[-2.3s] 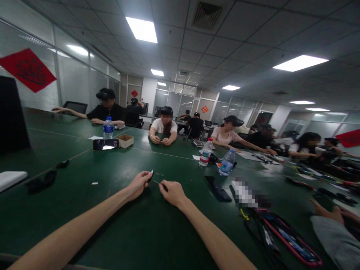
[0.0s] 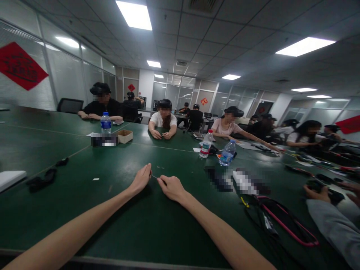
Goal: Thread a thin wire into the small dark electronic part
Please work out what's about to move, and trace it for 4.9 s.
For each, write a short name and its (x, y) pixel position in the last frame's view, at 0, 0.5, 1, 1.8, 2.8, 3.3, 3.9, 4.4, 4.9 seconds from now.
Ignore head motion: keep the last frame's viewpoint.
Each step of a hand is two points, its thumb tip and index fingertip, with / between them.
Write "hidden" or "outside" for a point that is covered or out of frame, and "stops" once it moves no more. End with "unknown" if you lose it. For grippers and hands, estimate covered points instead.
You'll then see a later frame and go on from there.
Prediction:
thin metal wire tool: (156, 178) (155, 179) (162, 169) (162, 175) (158, 179) (157, 179) (156, 179) (155, 175) (174, 164)
right hand: (159, 180)/(160, 184) (158, 180)/(159, 184) (164, 171)/(164, 178) (164, 176)/(167, 178) (159, 181)/(160, 182) (159, 181)/(161, 184) (158, 180)/(161, 183) (158, 176)/(161, 180) (176, 168)/(175, 173)

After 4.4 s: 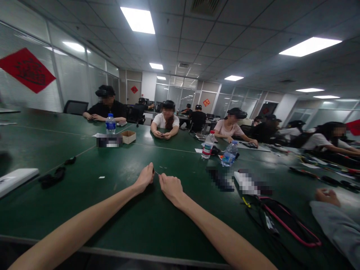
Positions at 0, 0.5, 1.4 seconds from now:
thin metal wire tool: (158, 174) (176, 164) (202, 161)
right hand: (161, 175)/(164, 179) (178, 167)/(178, 172) (203, 166)/(204, 164)

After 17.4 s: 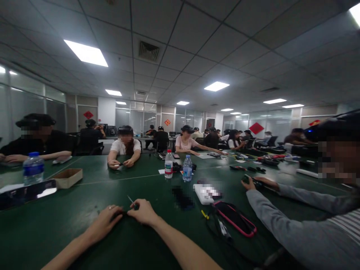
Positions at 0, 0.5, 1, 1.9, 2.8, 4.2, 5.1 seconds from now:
left hand: (124, 212)/(125, 210) (118, 211)/(122, 206) (118, 206)/(120, 209) (102, 199)/(105, 192) (101, 200)/(104, 190) (116, 212)/(120, 207) (118, 212)/(119, 209)

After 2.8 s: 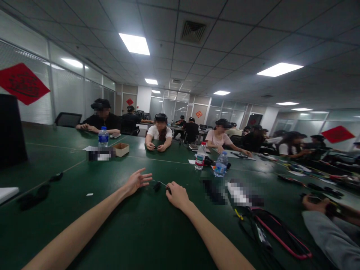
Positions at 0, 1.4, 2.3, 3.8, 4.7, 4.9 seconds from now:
left hand: (145, 175)/(146, 168) (155, 188)/(158, 185) (156, 188)/(156, 186) (156, 189)/(153, 188) (155, 188)/(156, 185) (155, 189)/(156, 186)

